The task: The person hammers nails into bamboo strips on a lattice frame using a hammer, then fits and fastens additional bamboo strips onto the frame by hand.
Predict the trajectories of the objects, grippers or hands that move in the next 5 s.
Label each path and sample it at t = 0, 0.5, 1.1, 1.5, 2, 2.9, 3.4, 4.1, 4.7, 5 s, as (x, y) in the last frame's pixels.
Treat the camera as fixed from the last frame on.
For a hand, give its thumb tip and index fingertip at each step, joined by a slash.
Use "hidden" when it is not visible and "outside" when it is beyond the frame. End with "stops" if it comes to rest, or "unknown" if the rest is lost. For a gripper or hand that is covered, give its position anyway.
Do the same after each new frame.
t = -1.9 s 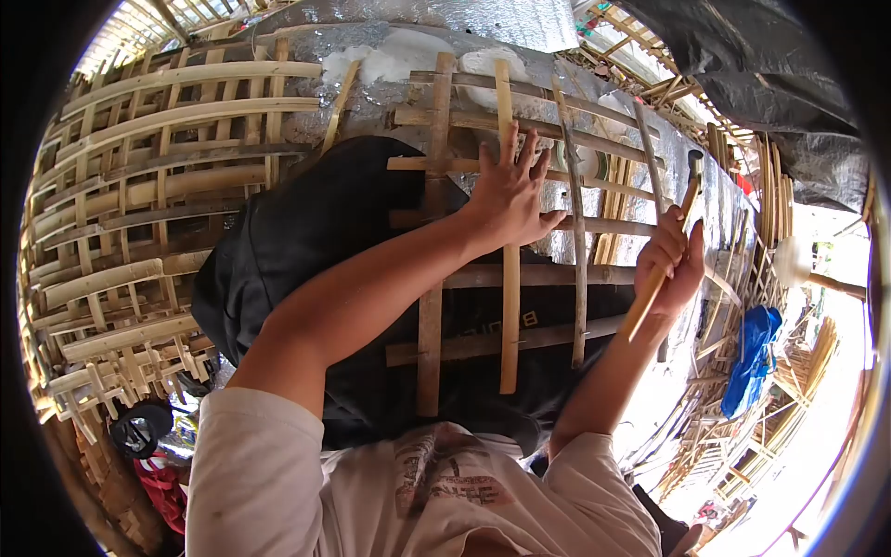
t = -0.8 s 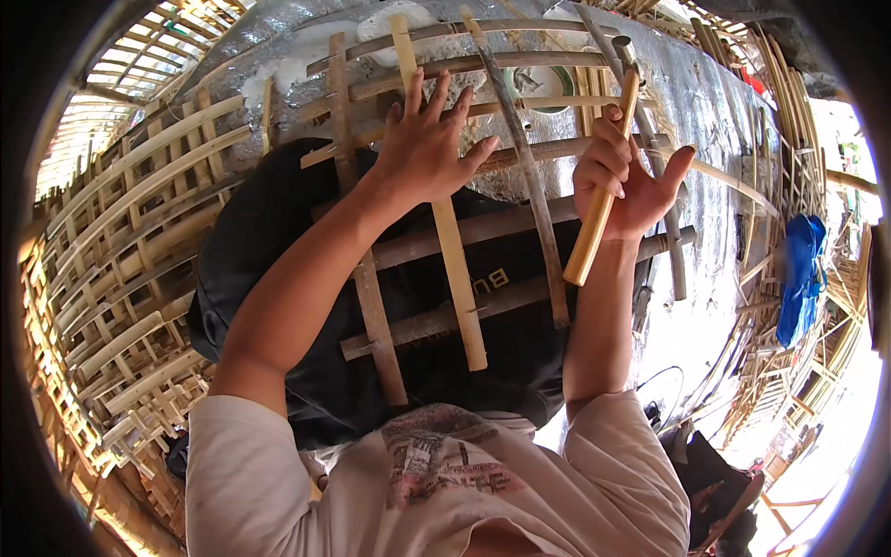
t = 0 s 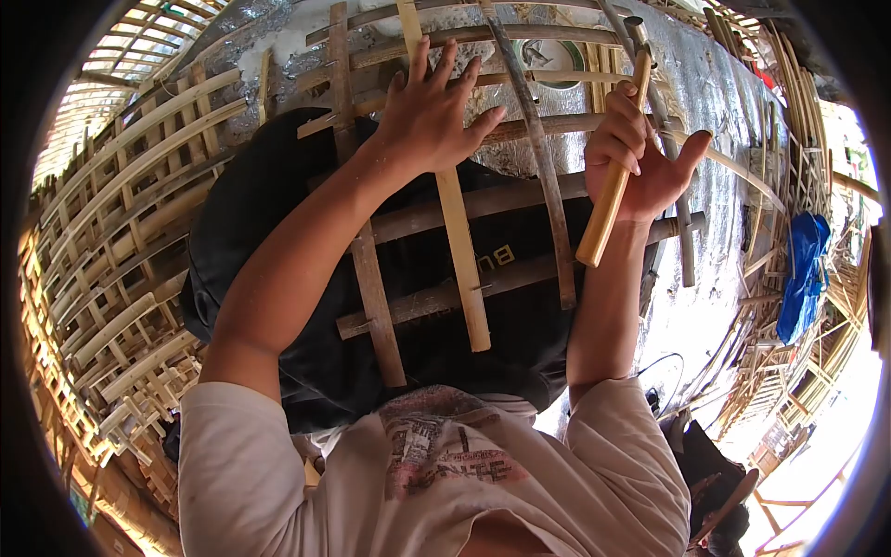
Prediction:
wooden-handled hammer: (622, 143) (618, 145) (615, 143) (613, 143) (610, 145) (606, 145) (617, 148) (619, 151) (680, 186) (703, 201)
bamboo lattice frame: (484, 164) (485, 168) hidden hidden hidden (492, 162) (499, 180) (492, 169) (499, 162) (506, 160)
right hand: (717, 141)/(638, 90) (712, 137)/(629, 88) (708, 131)/(624, 88) (705, 130)/(622, 88) (703, 127)/(616, 86) (698, 123)/(623, 103) (704, 130)/(642, 112) (705, 131)/(640, 109) (756, 186)/(714, 143) (768, 213)/(734, 165)

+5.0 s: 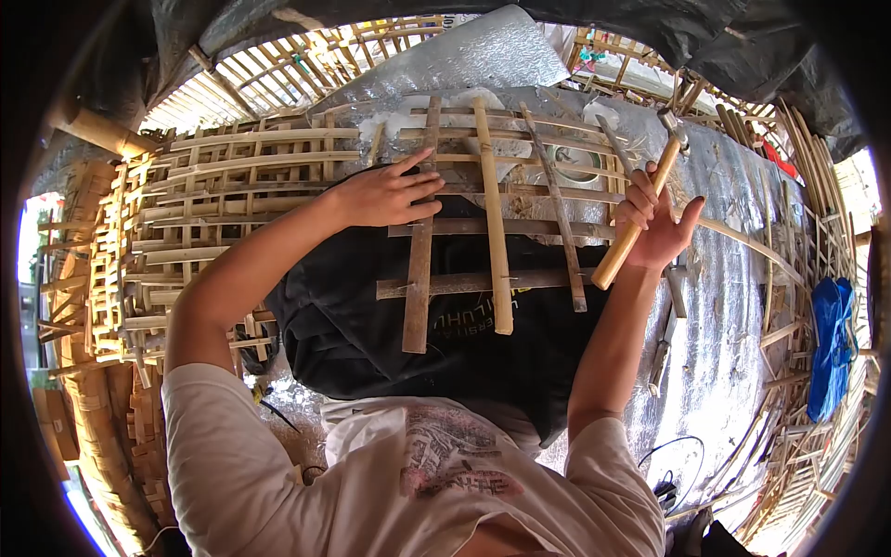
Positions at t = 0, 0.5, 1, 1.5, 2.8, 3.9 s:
wooden-handled hammer: (646, 202) (692, 224) (738, 266) (760, 285) (685, 135) hidden
bamboo lattice frame: (522, 201) (529, 189) (561, 170) (605, 105) (623, 22) hidden
left hand: (416, 207)/(434, 202) (423, 184)/(442, 180) (422, 153)/(475, 142) (470, 76)/(504, 61) outside unknown
right hand: (706, 201)/(654, 165) (750, 238)/(705, 184) (787, 295)/(762, 229) (803, 316)/(787, 250) (679, 88)/(704, 84) unknown

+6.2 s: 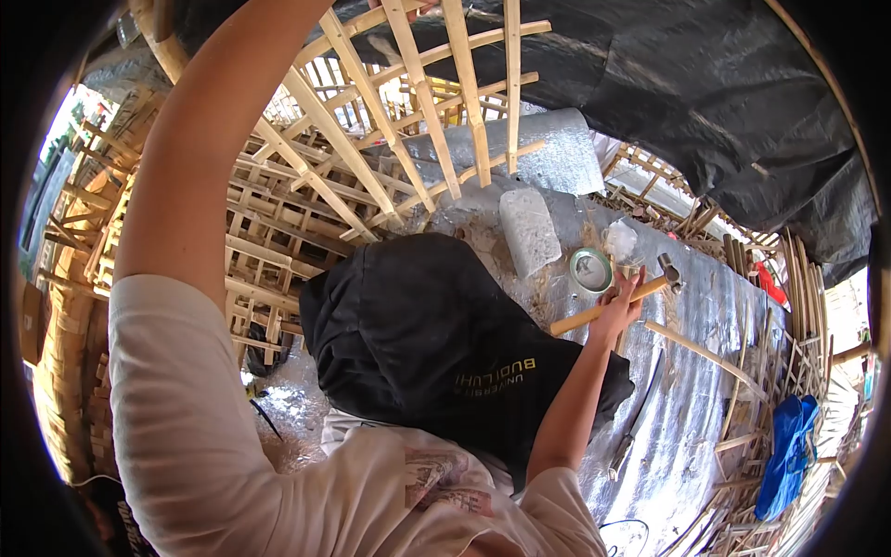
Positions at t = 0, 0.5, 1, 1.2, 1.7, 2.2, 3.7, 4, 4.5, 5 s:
wooden-handled hammer: (620, 299) (613, 301) (606, 302) (603, 303) (607, 303) (640, 320) (637, 321) (632, 316) stops
bamboo lattice frame: (397, 91) (404, 106) (412, 124) (416, 132) (439, 131) (479, 122) (448, 250) stops

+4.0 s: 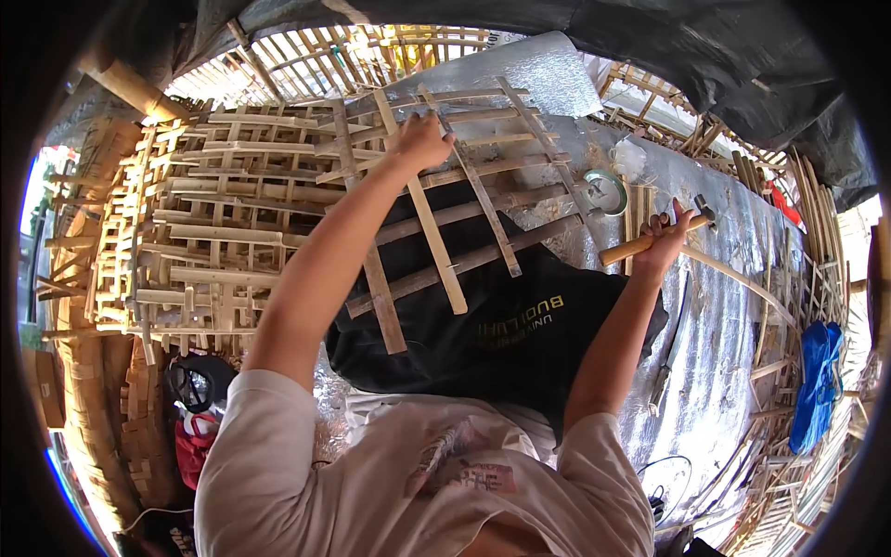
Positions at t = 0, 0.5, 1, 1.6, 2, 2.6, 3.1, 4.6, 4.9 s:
wooden-handled hammer: (659, 237) (661, 242) (656, 245) (651, 235) (656, 231) (650, 223) (658, 229) (625, 231) (658, 250)
bamboo lattice frame: (439, 188) (444, 181) (443, 182) (446, 178) (422, 162) (424, 167) (426, 176) (429, 190) (433, 193)
left hand: (449, 142)/(431, 117) (430, 155)/(398, 135) (425, 169)/(390, 151) (417, 161)/(402, 148) (392, 136)/(382, 130) (404, 137)/(387, 138) (404, 146)/(387, 147) (489, 159)/(463, 130) (488, 159)/(461, 131)
right hand: (693, 212)/(674, 200) (693, 212)/(672, 199) (690, 214)/(669, 202) (688, 211)/(666, 200) (690, 211)/(671, 199) (686, 209)/(665, 196) (686, 208)/(664, 196) (669, 196)/(645, 191) (688, 226)/(673, 232)

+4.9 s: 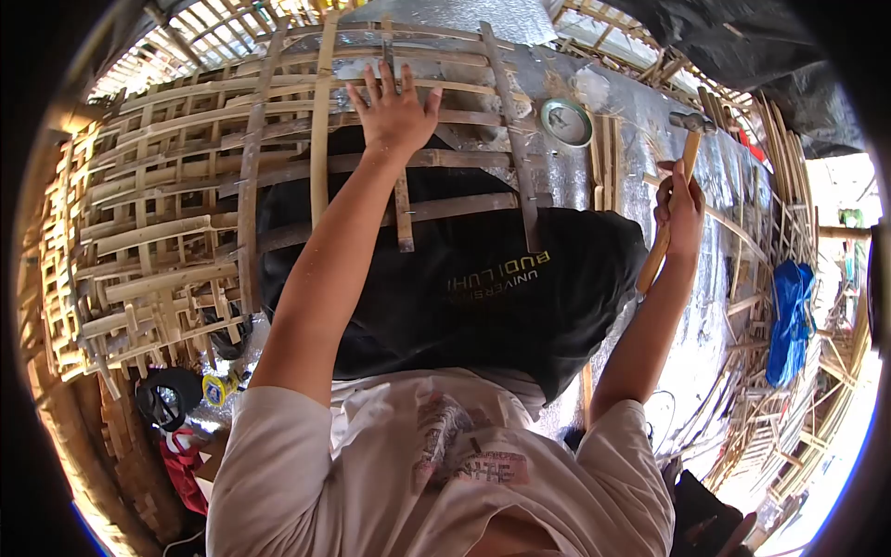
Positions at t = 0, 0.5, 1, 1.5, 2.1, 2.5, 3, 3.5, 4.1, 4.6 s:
wooden-handled hammer: (674, 202) (590, 391) stops
pale bamboo strip: hidden (616, 174) (616, 174) (616, 174) (625, 187) (637, 205) (646, 185) (633, 134) (622, 143) (580, 135)
right hand: (678, 164)/(659, 170) (620, 349)/(623, 359) (619, 331)/(632, 332) (630, 260)/(629, 254) (635, 272)/(635, 267) (651, 298)/(658, 290) (666, 291)/(668, 280) (644, 231)/(653, 214) (621, 198)/(595, 166) (586, 185)/(555, 158)

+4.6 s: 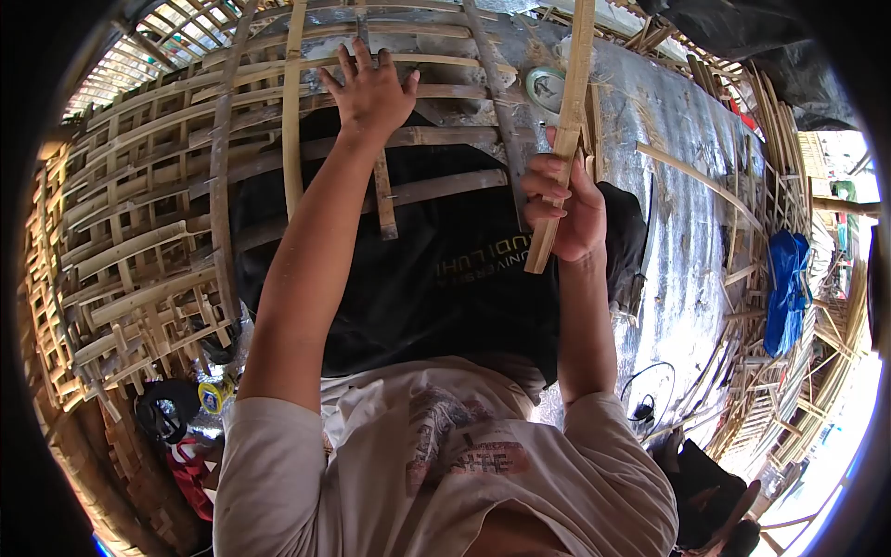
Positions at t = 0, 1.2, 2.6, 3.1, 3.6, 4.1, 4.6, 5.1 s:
pale bamboo strip: (572, 104) (461, 114) (476, 112) (471, 120) (468, 118) (469, 121) (474, 124) (476, 131)
left hand: (411, 73)/(379, 49) (439, 57)/(450, 57) (426, 51)/(438, 49) (422, 49)/(437, 47) (425, 50)/(439, 49) (426, 52)/(440, 48) (428, 54)/(443, 55) (446, 66)/(459, 67)
right hand: (583, 158)/(547, 130) (481, 157)/(486, 154) (591, 195)/(587, 192) (593, 235)/(589, 231) (570, 105)/(573, 105) (494, 181)/(499, 190) (506, 177)/(506, 186) (537, 154)/(539, 153)

